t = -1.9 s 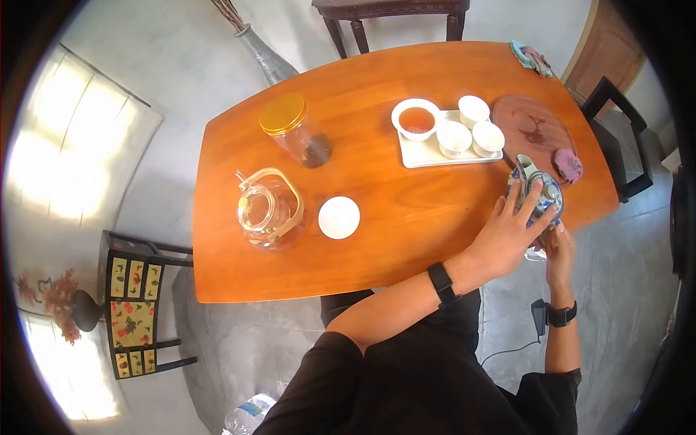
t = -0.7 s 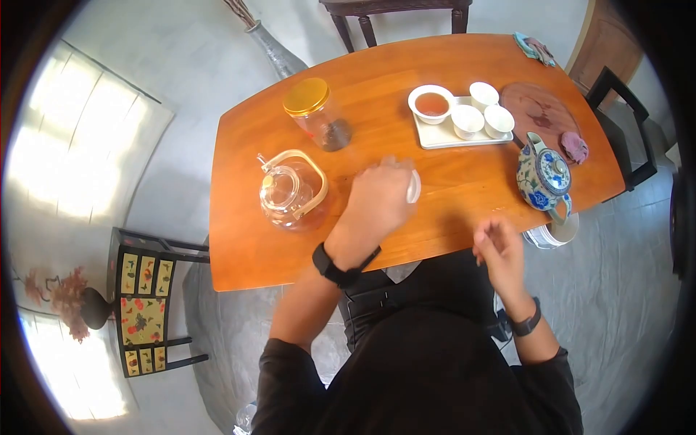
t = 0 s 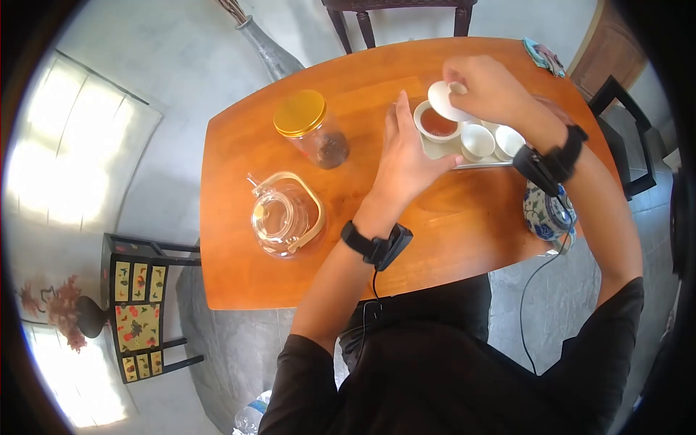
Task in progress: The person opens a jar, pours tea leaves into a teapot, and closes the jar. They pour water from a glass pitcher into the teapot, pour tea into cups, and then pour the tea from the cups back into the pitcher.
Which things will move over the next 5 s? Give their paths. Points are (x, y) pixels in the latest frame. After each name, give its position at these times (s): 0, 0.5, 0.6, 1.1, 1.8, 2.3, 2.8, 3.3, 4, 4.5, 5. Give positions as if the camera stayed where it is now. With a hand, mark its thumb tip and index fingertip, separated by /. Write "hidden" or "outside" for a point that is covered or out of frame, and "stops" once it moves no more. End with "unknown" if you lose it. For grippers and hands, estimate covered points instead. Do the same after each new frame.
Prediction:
white gaiwan lid: (446, 101) (440, 120) (441, 120) (441, 123) (443, 125) (461, 131) (467, 131) (473, 132) (473, 133) (479, 133) (482, 131)
white gaiwan bowl: (437, 123) (441, 133) (442, 133) (442, 134) (440, 134) (452, 137) (456, 139) (462, 139) (461, 139) (466, 137) (469, 136)
left hand: (459, 161)/(398, 93) (456, 142)/(428, 95) (458, 142)/(432, 94) (460, 137)/(431, 96) (456, 137)/(435, 99) (469, 144)/(448, 102) (474, 144)/(455, 101) (478, 145)/(461, 108) (477, 147)/(461, 108) (482, 145)/(471, 107) (482, 145)/(474, 108)
right hand: (458, 89)/(458, 80) (445, 109)/(442, 101) (444, 112)/(441, 102) (443, 114)/(441, 103) (438, 110)/(441, 102) (457, 114)/(461, 107) (461, 114)/(469, 104) (466, 114)/(471, 106) (468, 117)/(472, 108) (474, 117)/(478, 107) (478, 117)/(480, 105)

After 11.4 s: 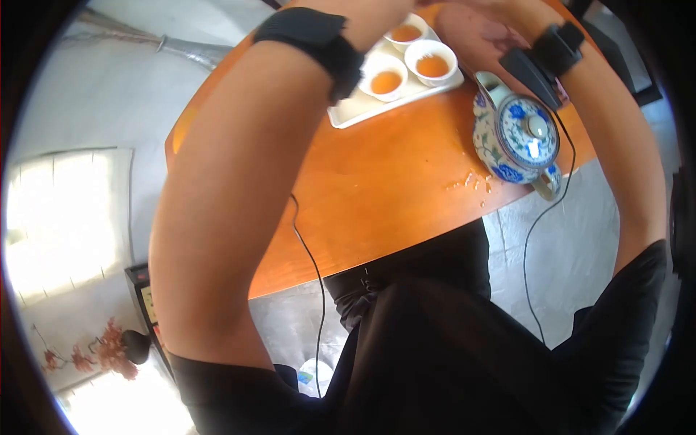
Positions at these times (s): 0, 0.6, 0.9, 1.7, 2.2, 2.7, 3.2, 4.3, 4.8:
white gaiwan lid: hidden outside (324, 37) (331, 62) stops
white gaiwan bowl: hidden outside (313, 52) (339, 69) stops
small white teacup: (431, 64) (431, 64) (431, 64) (431, 64) (422, 65) (428, 61) (428, 39) (187, 219) (184, 234)
left hand: outside (388, 0)/outside (341, 47)/(294, 22) (356, 75)/(313, 47) (351, 84)/(305, 51) (320, 108)/(262, 70) (196, 261)/(177, 254) (176, 242)/(182, 233) (181, 246)/(184, 235)
right hand: outside outside (283, 28)/(281, 14) (362, 3)/outside (432, 77)/(430, 29) (433, 79)/(434, 35) (436, 49)/(439, 21) (201, 221)/(184, 201) (195, 226)/(181, 223)

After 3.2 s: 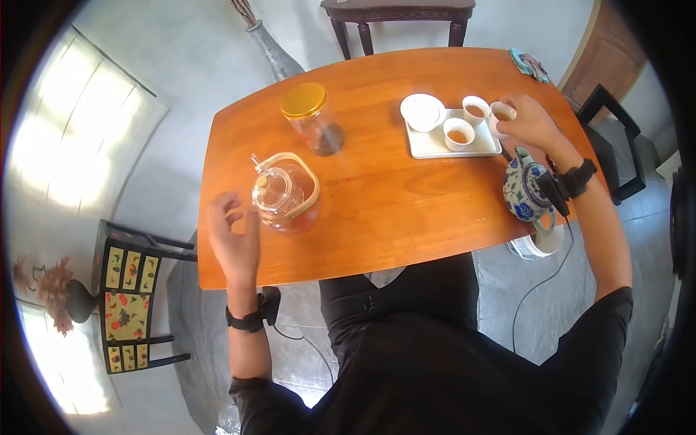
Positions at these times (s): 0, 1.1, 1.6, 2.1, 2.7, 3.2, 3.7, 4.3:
small white teacup: (501, 117) (277, 163) (260, 177) (242, 169) (461, 95) (491, 130) stops
glass pitcher lid with wooden knob: (270, 189) (248, 186) (247, 189) (247, 191) (253, 183) (254, 182) (255, 183) (259, 187)
left hand: (260, 207)/(246, 191) (232, 187)/(239, 183) (228, 195)/(238, 187) (229, 196)/(238, 188) (241, 179)/(247, 173) (242, 185)/(247, 177) stops
right hand: (504, 124)/(506, 110) (287, 173)/(275, 149) (274, 176)/(258, 168) (259, 186)/(236, 180) (459, 92)/(458, 73) (492, 136)/(501, 129) (485, 142)/(494, 126) (471, 119)/(471, 107)

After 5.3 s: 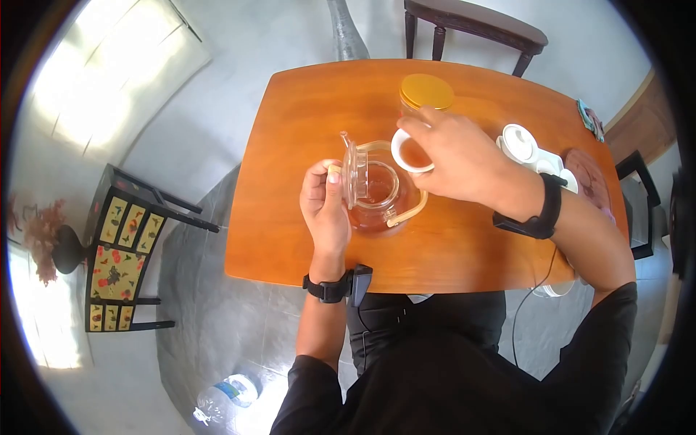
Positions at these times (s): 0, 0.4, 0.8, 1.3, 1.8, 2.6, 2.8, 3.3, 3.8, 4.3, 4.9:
small white teacup: (413, 150) (374, 158) (379, 138) (385, 153) (577, 143) (557, 153) stops
small white teacup: (546, 171) (546, 171) (546, 171) (546, 171) (546, 171) (546, 171) (546, 171) (541, 174) (523, 168) (390, 165) (371, 144)
glass pitcher lid with wooden knob: (351, 174) (329, 173) (317, 178) (327, 175) (352, 178) (350, 177) (350, 177) (348, 177) (350, 177) (344, 179) (339, 183)
left hand: (331, 171)/(336, 163) (310, 176)/(317, 162) (303, 183)/(311, 167) (308, 174)/(318, 162) (330, 174)/(340, 163) (327, 173)/(338, 164) (330, 173)/(340, 166) (329, 176)/(337, 166) (326, 177)/(336, 166) (318, 179)/(329, 169) (315, 183)/(325, 169)
right hand: (420, 166)/(412, 129) (397, 164)/(380, 140) (383, 156)/(363, 139) (398, 162)/(387, 132) (575, 143)/(579, 131) (553, 161)/(562, 155) (552, 148)/(564, 136) (541, 188)/(546, 161) (521, 181)/(518, 142) (408, 174)/(385, 139) (382, 156)/(346, 135)

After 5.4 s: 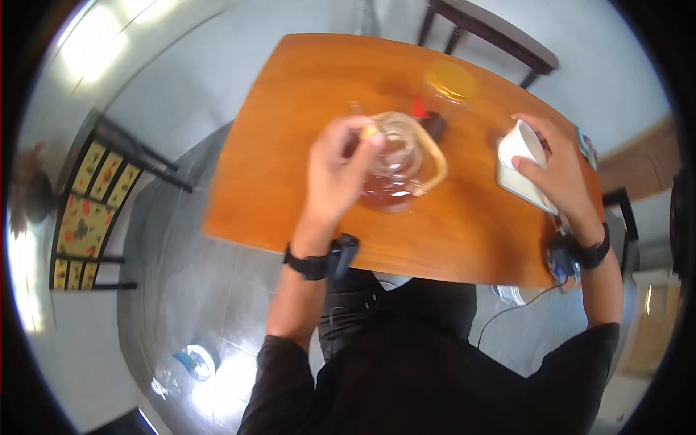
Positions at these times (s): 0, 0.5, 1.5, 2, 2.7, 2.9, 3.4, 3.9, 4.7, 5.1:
small white teacup: (521, 147) (548, 179) (543, 182) stops
glass pitcher lid with wooden knob: (388, 141) (406, 156) (399, 154) (395, 146) stops
glass pitcher with bamboo handle: (396, 167) (396, 167) (396, 167) (399, 167) (382, 153) (384, 155) stops
left hand: (378, 134)/(374, 128) (412, 152)/(402, 134) (404, 148)/(398, 133) (416, 195)/(383, 151) (398, 195)/(364, 138) (392, 200)/(361, 135) (397, 253)/(388, 240) (399, 243)/(395, 249) (428, 249)/(423, 254) (516, 226)/(515, 196)
right hand: (520, 160)/(520, 122) (548, 188)/(553, 168) (565, 220)/(587, 191) (543, 323)/(551, 314) (505, 313)/(509, 307) (511, 299)/(515, 294) (554, 303)/(561, 298) (572, 282)/(576, 278) (569, 279)/(567, 279) (573, 279)/(569, 279)

